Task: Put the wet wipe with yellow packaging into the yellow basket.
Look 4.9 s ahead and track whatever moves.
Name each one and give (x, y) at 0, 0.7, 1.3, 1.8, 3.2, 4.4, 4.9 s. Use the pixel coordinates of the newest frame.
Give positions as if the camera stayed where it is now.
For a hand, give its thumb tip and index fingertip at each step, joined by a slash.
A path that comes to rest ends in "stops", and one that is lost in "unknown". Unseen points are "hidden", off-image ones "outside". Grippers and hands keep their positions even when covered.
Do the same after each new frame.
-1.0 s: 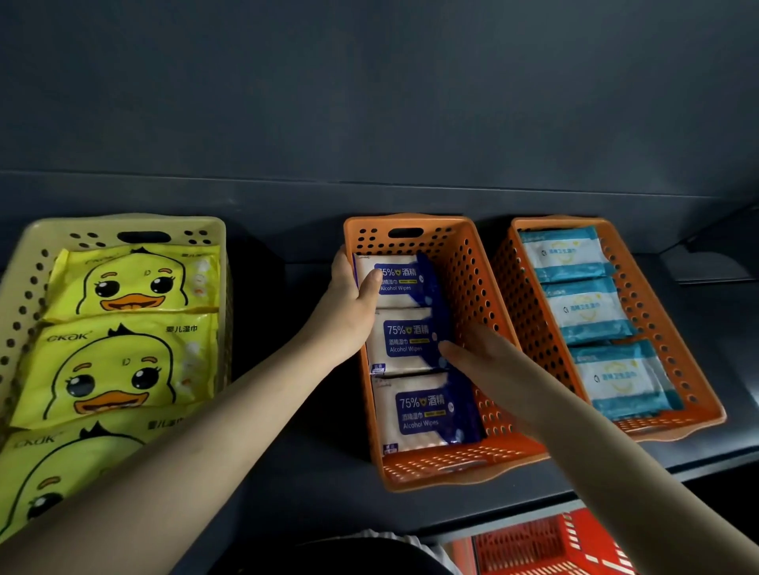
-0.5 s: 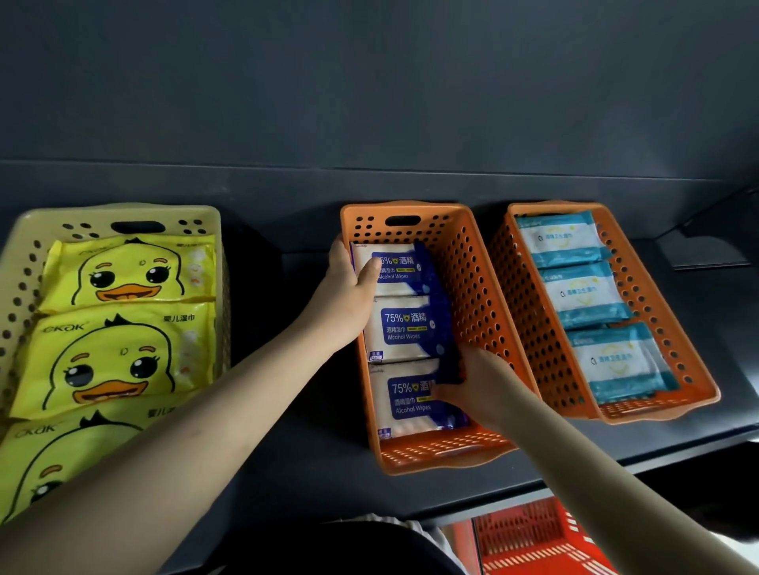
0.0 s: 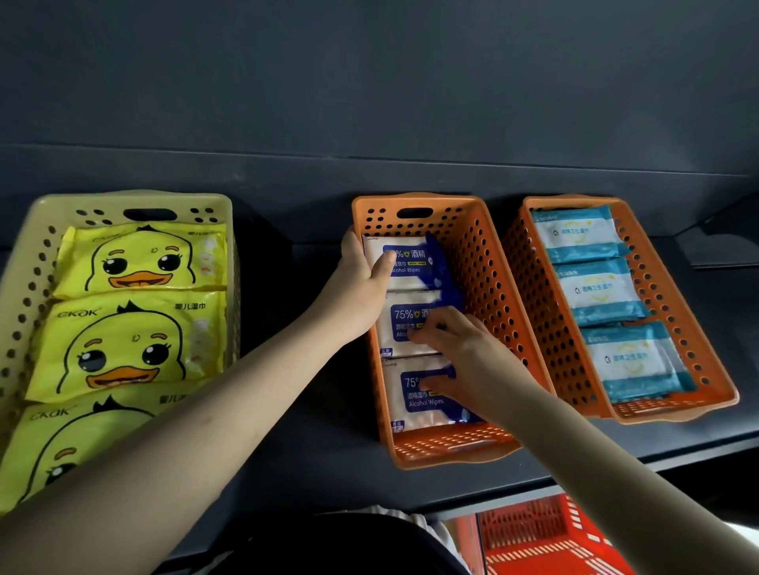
teal and white wet wipe pack: (599, 292) (599, 292) (598, 291) (605, 289) (622, 290) stops
left hand: (389, 246)/(374, 234) (422, 250)/(401, 197) (598, 264)/(551, 222) (572, 259)/(526, 226) (585, 250)/(530, 210) (589, 247)/(527, 213) (591, 245)/(528, 210)
right hand: (419, 381)/(405, 328) (524, 268)/(533, 230) (616, 273)/(596, 286) (615, 230)/(591, 254) (587, 220)/(566, 257) (629, 314)/(608, 346) (633, 311)/(610, 335)

